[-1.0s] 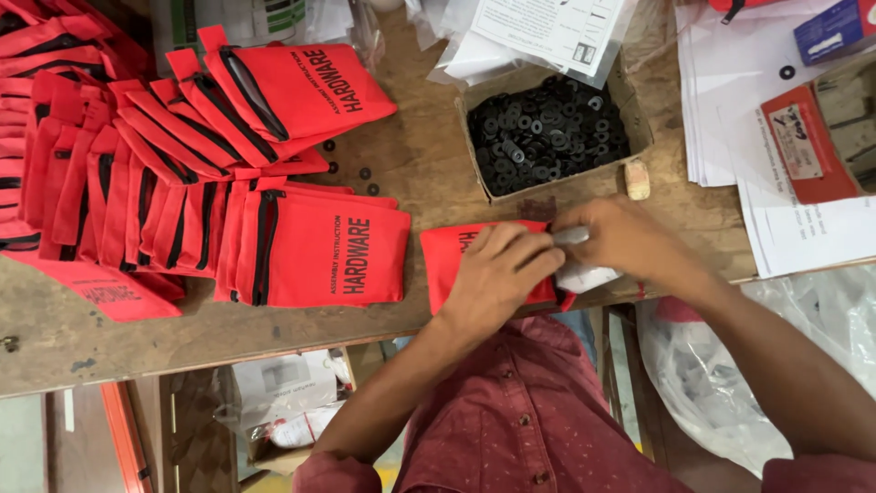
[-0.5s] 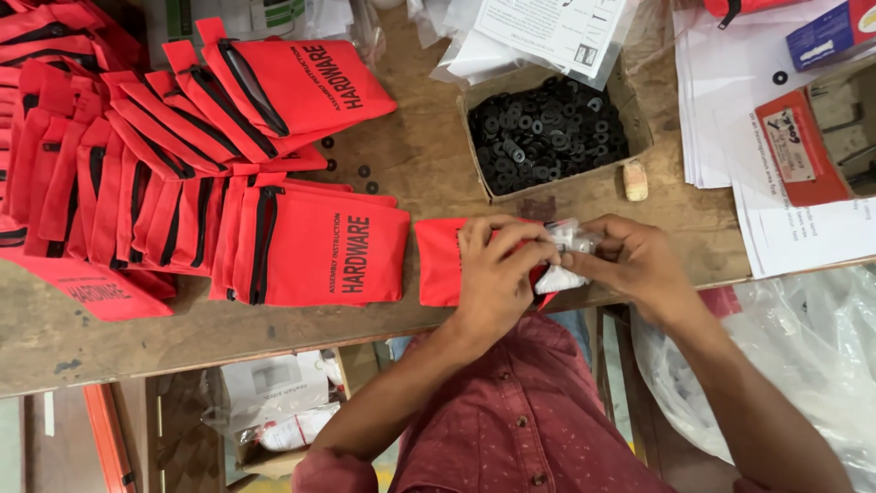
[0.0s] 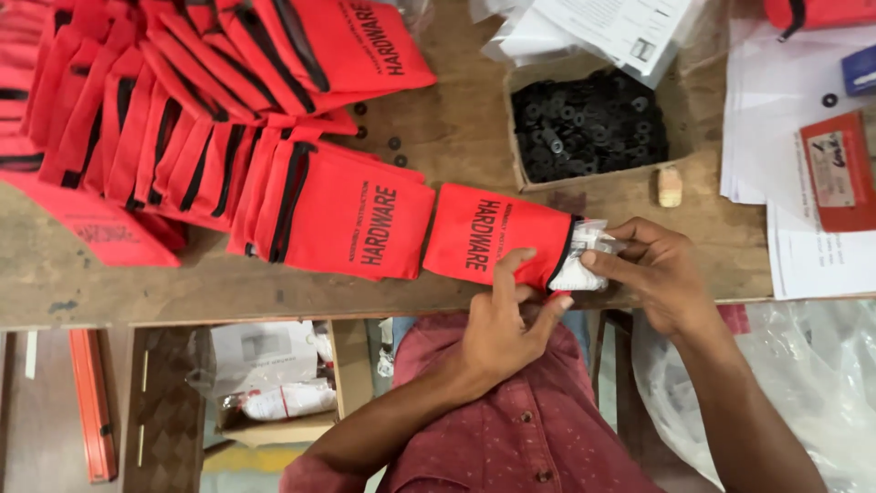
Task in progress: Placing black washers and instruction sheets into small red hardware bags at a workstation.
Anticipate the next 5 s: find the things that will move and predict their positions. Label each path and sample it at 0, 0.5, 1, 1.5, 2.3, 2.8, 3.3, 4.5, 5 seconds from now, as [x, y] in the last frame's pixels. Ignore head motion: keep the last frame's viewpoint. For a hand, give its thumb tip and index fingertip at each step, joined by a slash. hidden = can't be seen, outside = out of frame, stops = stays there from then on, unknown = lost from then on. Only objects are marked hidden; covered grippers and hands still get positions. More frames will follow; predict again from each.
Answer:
red zippered hardware bag: [500, 240] [502, 231] [521, 229] [522, 241] [516, 236] [510, 233] [513, 239] [553, 309] [547, 296]
bunch of red hardware bags: [821, 12] [821, 12] [821, 12] [821, 12] [821, 12] [821, 12] [821, 12] [821, 12] outside
left hand: [566, 306]/[529, 254] [568, 305]/[542, 248] [583, 277]/[576, 261] [557, 268]/[574, 220] [538, 314]/[541, 304] [545, 312]/[542, 323] [529, 323]/[521, 336] [526, 330]/[516, 288] [521, 326]/[505, 280]
right hand: [594, 257]/[596, 243] [582, 257]/[591, 245] [590, 274]/[588, 261] [588, 263]/[588, 249] [564, 316]/[556, 297] [567, 294]/[570, 281] [606, 236]/[610, 229] [812, 124]/outside outside

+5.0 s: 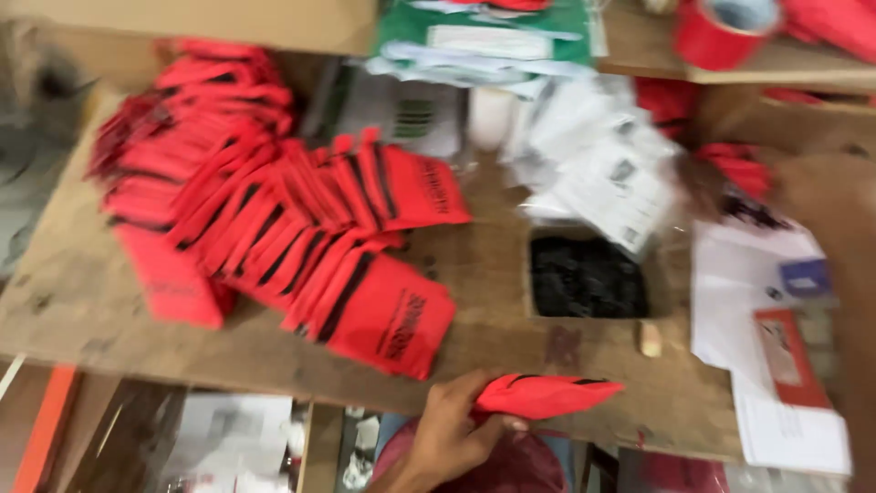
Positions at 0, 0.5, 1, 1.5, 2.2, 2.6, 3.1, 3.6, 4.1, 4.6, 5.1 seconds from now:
red zippered hardware bag: [545, 396] [567, 447] [536, 457] [473, 419] hidden hidden [449, 311] [385, 117] [383, 83] hidden hidden
bunch of red hardware bags: [736, 168] [661, 248] [525, 390] [408, 163] [340, 74] [332, 66] [308, 66] [308, 66] [308, 66] hidden hidden
left hand: [519, 420]/[511, 375] [528, 446]/[541, 400] [482, 458]/[476, 425] [437, 458]/[430, 416] [453, 357]/[460, 347] [428, 352]/[435, 352] [414, 330]/[398, 299] [404, 357]/[383, 328] [400, 363]/[392, 341] [440, 364]/[438, 350] [483, 371]/[485, 359]

